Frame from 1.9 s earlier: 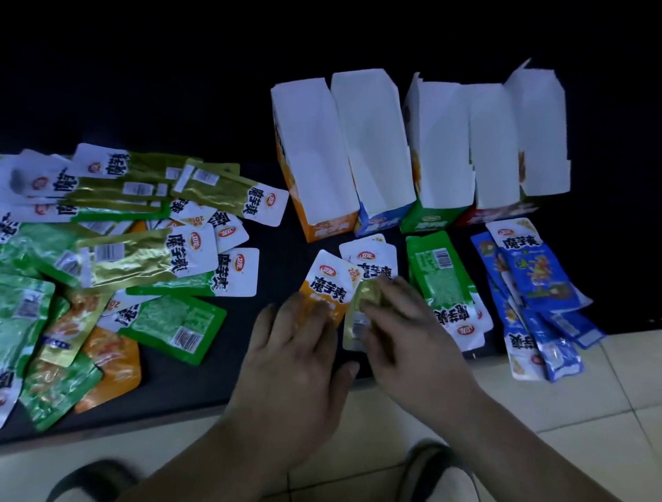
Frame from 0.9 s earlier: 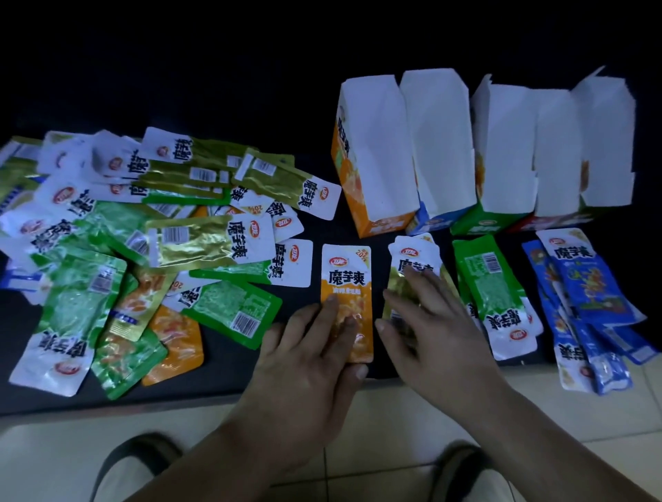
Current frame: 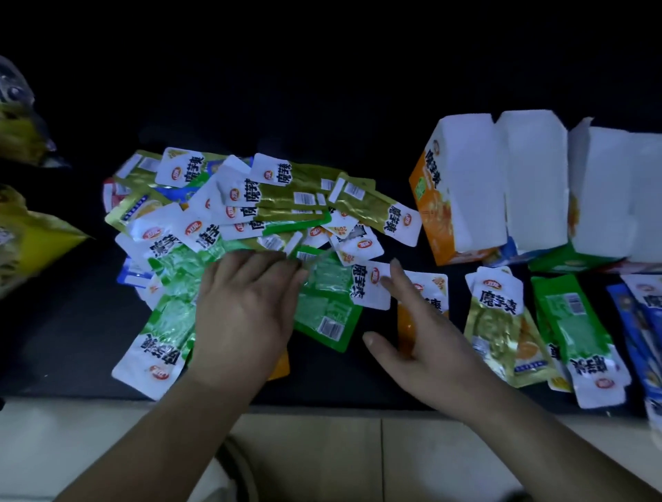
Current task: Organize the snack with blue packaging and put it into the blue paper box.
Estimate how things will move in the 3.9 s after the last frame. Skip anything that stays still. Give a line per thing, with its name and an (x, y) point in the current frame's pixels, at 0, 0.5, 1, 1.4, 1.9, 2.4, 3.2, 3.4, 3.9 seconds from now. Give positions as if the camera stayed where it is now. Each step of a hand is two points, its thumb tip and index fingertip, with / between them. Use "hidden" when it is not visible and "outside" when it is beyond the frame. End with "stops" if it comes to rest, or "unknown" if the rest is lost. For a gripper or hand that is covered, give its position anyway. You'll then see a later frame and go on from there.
gold snack packet: (353, 296) (421, 329) (420, 313) (431, 311) (536, 323) (514, 328) (510, 331) stops
green snack packet: (336, 277) (336, 277) (338, 285) (325, 266) (388, 319) (471, 338) (580, 326) (589, 329) (585, 328)
left hand: (297, 273)/(293, 269) (314, 334)/(308, 295) (328, 342)/(333, 257) (320, 280)/(317, 279) (404, 314)/(389, 329) (474, 375)/(477, 334) (476, 380)/(487, 353) (464, 381)/(482, 358) (327, 335)/(322, 311)
right hand: (365, 332)/(391, 254) (418, 332)/(435, 289) (426, 318)/(443, 273) (440, 317)/(462, 277) (538, 329)/(561, 301) (535, 335)/(544, 299) (597, 340)/(613, 320) (595, 346)/(605, 319) (396, 345)/(395, 301)

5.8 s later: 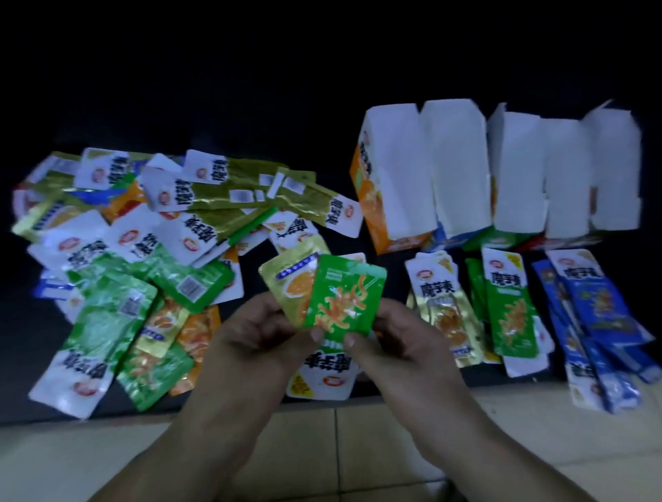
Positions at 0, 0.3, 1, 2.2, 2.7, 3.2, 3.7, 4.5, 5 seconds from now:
green snack packet: (339, 323) (413, 320) (506, 308) stops
gold snack packet: (300, 295) (331, 322) (417, 345) (349, 314) (349, 314) (354, 310) (433, 333) (451, 316) (432, 309)
left hand: (335, 317)/(319, 294) (373, 341)/(355, 323) (412, 338)/(404, 312) (292, 364)/(298, 338) (217, 372)/(191, 309) (357, 345)/(321, 333) (430, 303)/(451, 299) (409, 323)/(438, 314) (346, 365)/(368, 328)
right hand: (345, 339)/(341, 312) (425, 325)/(436, 296) (529, 308)/(538, 284) (382, 317)/(370, 304) (262, 388)/(268, 345) (377, 355)/(365, 311) (461, 348)/(470, 297) (466, 334)/(465, 330) (423, 343)/(417, 334)

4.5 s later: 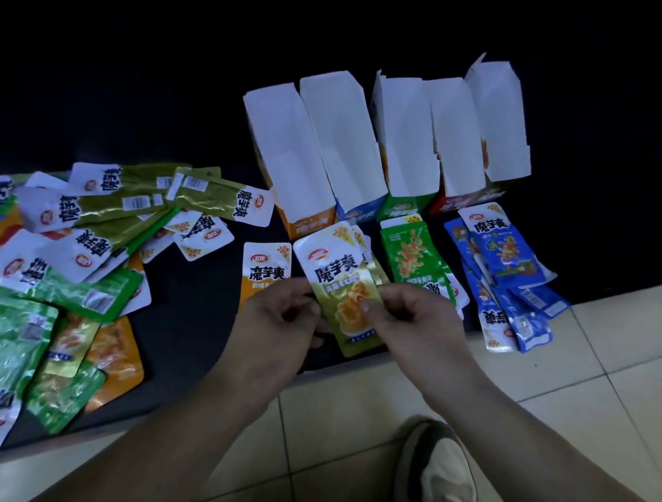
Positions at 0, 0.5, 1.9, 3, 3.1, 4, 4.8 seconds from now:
gold snack packet: (342, 288) (336, 284) (333, 277) stops
gold snack packet: (220, 198) (220, 198) (171, 225) (174, 311) (174, 311) (183, 298) (121, 348)
gold snack packet: (95, 207) (95, 207) (94, 275) (80, 322) (69, 322) (54, 328) (123, 312)
gold snack packet: (129, 179) (129, 179) (112, 218) (95, 276) (85, 277) (133, 318) (174, 269)
left hand: (309, 302)/(331, 289) (263, 353)/(281, 313) (32, 378)/(23, 334) (44, 353)/(35, 283) (41, 349)/(32, 272) (85, 321)/(86, 304) (135, 323)/(140, 291)
right hand: (365, 302)/(361, 299) (331, 319)/(329, 311) (63, 310)/(104, 240) (151, 269)/(118, 201) (185, 273)/(134, 202) (202, 294)/(228, 255) (184, 261)/(177, 244)

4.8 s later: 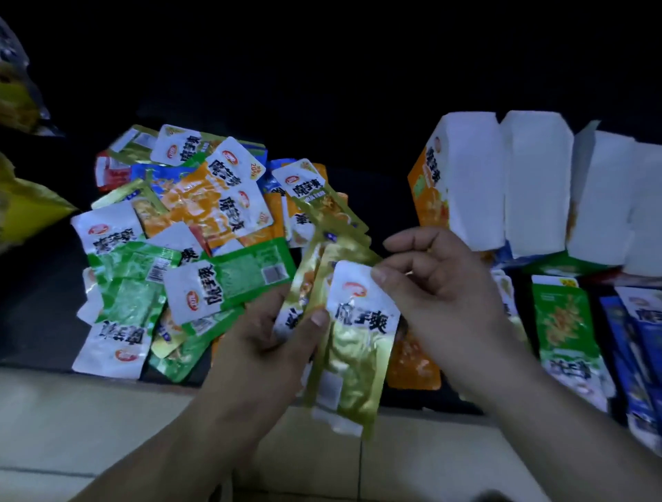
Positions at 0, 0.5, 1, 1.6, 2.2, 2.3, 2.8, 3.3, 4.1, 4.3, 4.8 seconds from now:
gold snack packet: (355, 347) (414, 382) (504, 381) (554, 450) (622, 413) (616, 409) (524, 354) (496, 330) (478, 325) (489, 322) (489, 322)
gold snack packet: (300, 295) (371, 310) (358, 324) (456, 361) (539, 345) (521, 305) stops
gold snack packet: (336, 264) (402, 289) (452, 341) (488, 409) (563, 369) (558, 367) (480, 313) (461, 300) (457, 298) (451, 294) (451, 294)
left hand: (319, 313)/(321, 281) (385, 351)/(393, 328) (361, 340)/(359, 321) (432, 391)/(431, 359) (486, 382)/(487, 355) (475, 384)/(482, 359) (479, 382)/(489, 333) (445, 385)/(459, 353) (370, 370)/(390, 352) (349, 357)/(362, 337) (263, 321)/(262, 275)
right hand: (379, 266)/(387, 251) (401, 368)/(407, 322) (489, 362)/(503, 328) (531, 412)/(578, 363) (615, 393)/outside (609, 392)/(654, 345) (518, 341)/(553, 291) (479, 367)/(482, 326) (448, 347)/(458, 326) (394, 323)/(393, 311) (296, 250)/(316, 202)

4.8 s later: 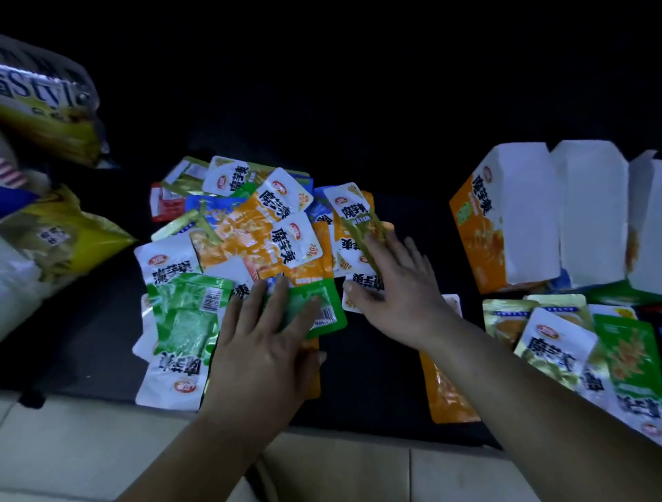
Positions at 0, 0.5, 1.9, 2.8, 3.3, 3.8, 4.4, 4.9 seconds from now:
gold snack packet: (360, 223) (358, 269) (394, 235) (412, 331) (457, 380) (557, 363) (541, 346) (540, 358)
pair of orange snack packets: hidden hidden (315, 280) (365, 315) (370, 344) (434, 366) (468, 367) (471, 367)
green snack packet: (290, 311) (277, 363) stops
left hand: (319, 353)/(314, 305) (351, 316)/(319, 262) (266, 280)/(274, 271) (366, 332)/(370, 309) (373, 355)/(345, 304) (443, 379)/(434, 357) (441, 378)/(421, 338) (435, 377)/(454, 354)
right hand: (348, 280)/(365, 231) (371, 305)/(370, 280) (405, 250)/(411, 247) (421, 339)/(430, 311) (458, 379)/(477, 370) (561, 368)/(592, 366) (533, 386)/(529, 364) (470, 404)/(464, 358)

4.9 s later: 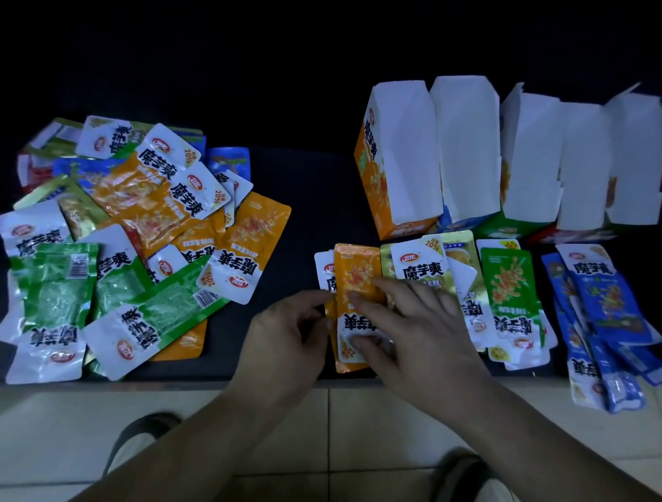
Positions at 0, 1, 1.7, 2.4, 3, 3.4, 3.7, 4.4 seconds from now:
pair of orange snack packets: (357, 305) (321, 284) (321, 284) (321, 284) (321, 284) (321, 284) hidden hidden
orange snack packet: (245, 246) (199, 250) (191, 259) (157, 278) (188, 255) (210, 276) (247, 270) (269, 259)
green snack packet: (155, 318) (141, 299) (93, 267) (147, 280) (190, 267) (220, 267) (251, 255) (258, 259)
green snack packet: (55, 313) (60, 283) hidden hidden hidden (206, 267) (233, 272) (241, 269)
green snack packet: (117, 271) (117, 271) (117, 271) (117, 271) (117, 271) (117, 271) (199, 265) (203, 276)
left hand: (327, 319)/(341, 295) (141, 340)/(119, 284) (131, 301)/(64, 289) (171, 314)/(140, 272) (203, 305)/(215, 264) (204, 285)/(229, 295) (213, 294)/(199, 286) (205, 287)/(205, 285)
right hand: (357, 340)/(358, 299) (233, 293)/(211, 259) (223, 282)/(256, 243) (207, 265)/(223, 263) (229, 254)/(233, 238) (251, 268)/(268, 231) (273, 279)/(284, 239) (295, 268)/(309, 229)

